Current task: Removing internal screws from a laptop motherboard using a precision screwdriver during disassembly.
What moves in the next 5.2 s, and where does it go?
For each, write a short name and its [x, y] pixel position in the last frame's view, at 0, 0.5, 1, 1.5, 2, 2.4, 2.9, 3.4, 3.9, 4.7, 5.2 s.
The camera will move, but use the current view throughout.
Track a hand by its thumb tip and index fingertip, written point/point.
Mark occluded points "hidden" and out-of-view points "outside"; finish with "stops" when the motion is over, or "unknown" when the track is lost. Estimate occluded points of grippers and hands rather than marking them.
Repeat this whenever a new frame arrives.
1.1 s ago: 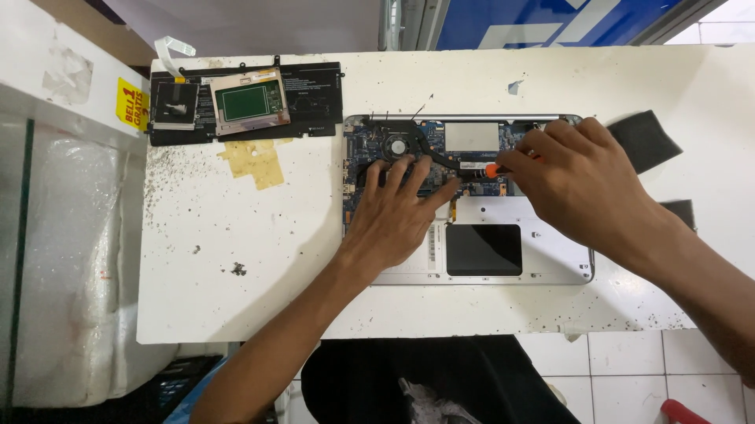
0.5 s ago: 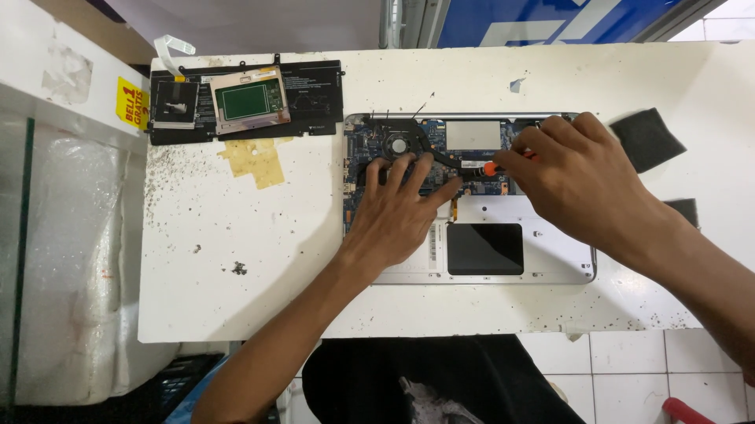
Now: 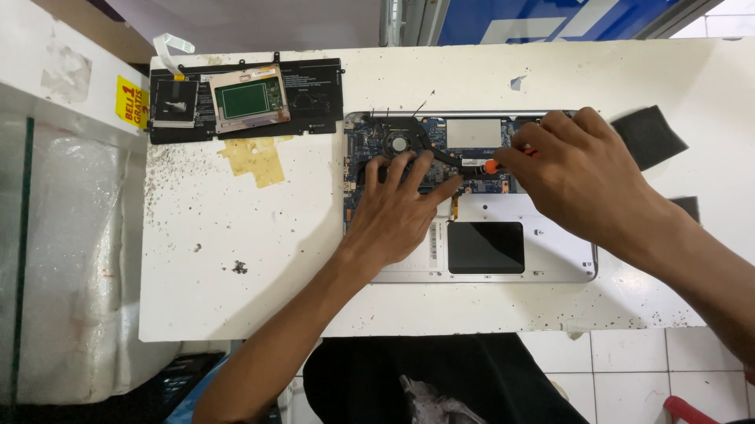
orange and black precision screwdriver: [494, 166] [493, 166] [494, 168] [499, 169] [502, 164] [508, 163] [507, 164] [493, 178] [533, 174] [633, 197] [623, 201]
left hand: [429, 200]/[455, 177] [431, 194]/[461, 175] [431, 192]/[462, 176] [440, 189]/[463, 173] [436, 188]/[464, 174] [434, 183]/[460, 169] [434, 183]/[451, 168] [445, 202]/[441, 187] [239, 280]/[237, 271] [230, 281]/[213, 255] [230, 271]/[229, 245]
right hand: [516, 156]/[509, 157] [502, 163]/[516, 163] [532, 160]/[506, 155] [515, 176]/[521, 162] [514, 170]/[523, 159] [523, 170]/[523, 154] [522, 172]/[521, 156] [506, 193]/[504, 170] [545, 184]/[534, 168] [639, 206]/[614, 198] [627, 209]/[606, 202]

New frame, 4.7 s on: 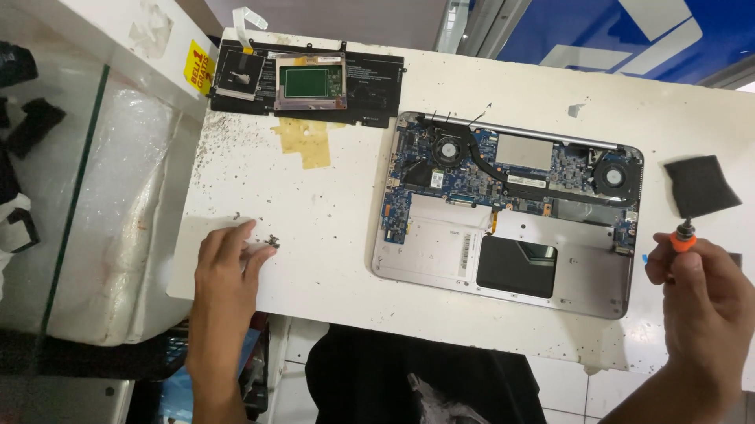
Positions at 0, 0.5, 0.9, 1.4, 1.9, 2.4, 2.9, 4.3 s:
orange and black precision screwdriver: [683, 241] [673, 244] [677, 243] [673, 244] [676, 248] [683, 252] [691, 257] [653, 138]
left hand: [269, 253]/[256, 225] [269, 244]/[271, 218] [256, 249]/[262, 223] [281, 252]/[280, 226] [255, 254]/[287, 235] [247, 248]/[282, 224] [198, 205]/[208, 170] [524, 192]/[529, 173]
right hand: [688, 252]/[662, 239] [677, 253]/[654, 242] [680, 253]/[658, 240] [677, 255]/[653, 243] [679, 258]/[656, 248] [687, 263]/[664, 252] [695, 271]/[671, 259] [702, 119]/[693, 116]

